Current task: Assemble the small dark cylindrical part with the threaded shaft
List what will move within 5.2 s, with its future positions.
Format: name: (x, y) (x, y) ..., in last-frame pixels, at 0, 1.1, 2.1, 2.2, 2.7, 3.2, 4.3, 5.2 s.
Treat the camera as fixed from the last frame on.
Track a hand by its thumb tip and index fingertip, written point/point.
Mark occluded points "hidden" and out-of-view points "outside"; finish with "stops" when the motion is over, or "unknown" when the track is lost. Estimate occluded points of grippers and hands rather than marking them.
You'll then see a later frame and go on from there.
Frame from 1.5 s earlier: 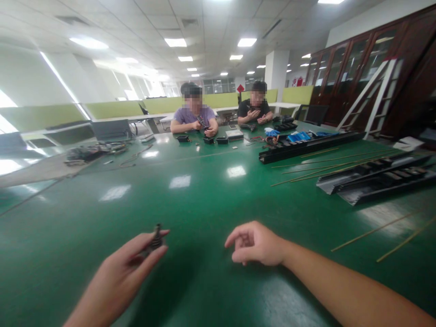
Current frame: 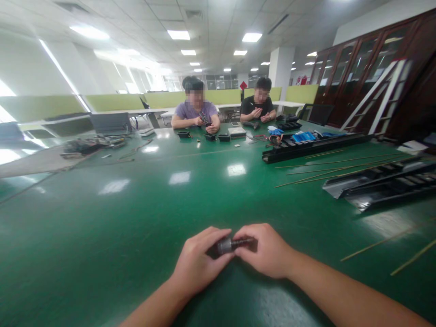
right hand: (238, 252)/(233, 246) (242, 252)/(238, 250) (241, 252)/(240, 251) (241, 252)/(240, 251) (241, 251)/(240, 250) (241, 252)/(240, 251) (241, 250)/(241, 248) (241, 250)/(242, 247)

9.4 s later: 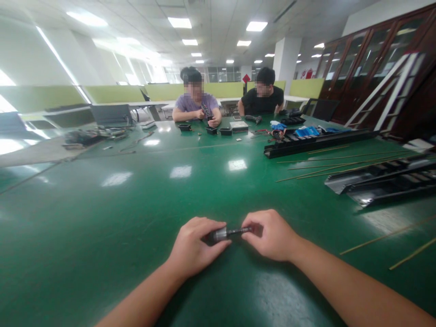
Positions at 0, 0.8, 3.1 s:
small dark cylindrical part: (245, 231) (246, 230) (236, 267)
right hand: (245, 236)/(244, 235) (245, 236)/(246, 236) (241, 295)/(227, 270)

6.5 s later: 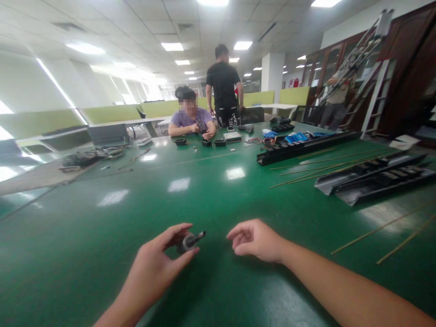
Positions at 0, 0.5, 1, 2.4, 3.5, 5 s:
gray and black cylinder with threaded shaft: (191, 241) (217, 253) (217, 256) (222, 258) stops
left hand: (195, 250)/(190, 229) (221, 259)/(221, 246) (221, 263)/(219, 254) (228, 268)/(225, 256) stops
right hand: (234, 256)/(227, 243) (242, 255)/(228, 241) (237, 266)/(227, 248) (235, 264)/(228, 260) (235, 265)/(229, 261) (236, 263)/(231, 262)

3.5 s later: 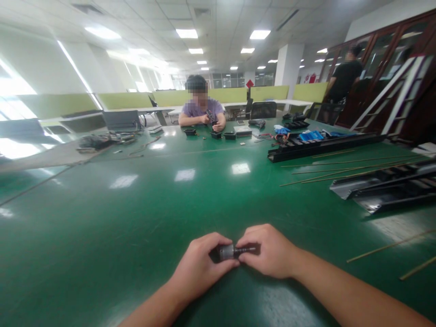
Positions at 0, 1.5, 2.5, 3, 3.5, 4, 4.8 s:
left hand: (236, 263)/(231, 250) (235, 260)/(232, 249) (234, 259)/(232, 249) (233, 259)/(231, 248) (233, 257)/(231, 247) (233, 256)/(230, 246) (229, 255)/(227, 244)
right hand: (242, 259)/(236, 254) (243, 257)/(238, 255) (244, 259)/(240, 253) (243, 256)/(242, 253) stops

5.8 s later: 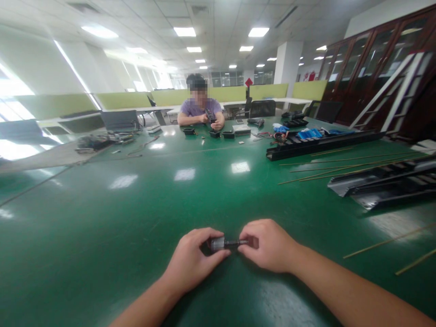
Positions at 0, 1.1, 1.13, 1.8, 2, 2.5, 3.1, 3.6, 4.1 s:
gray and black cylinder with threaded shaft: (220, 243) (219, 241) (219, 241) (219, 240) (219, 240) (218, 239) (218, 239) (217, 240) (213, 233)
left hand: (226, 251)/(223, 239) (226, 248)/(222, 235) (226, 248)/(222, 235) (225, 248)/(222, 235) (226, 247)/(222, 235) (225, 247)/(221, 235) (225, 247)/(221, 236) (224, 245)/(221, 234) (221, 239)/(217, 230)

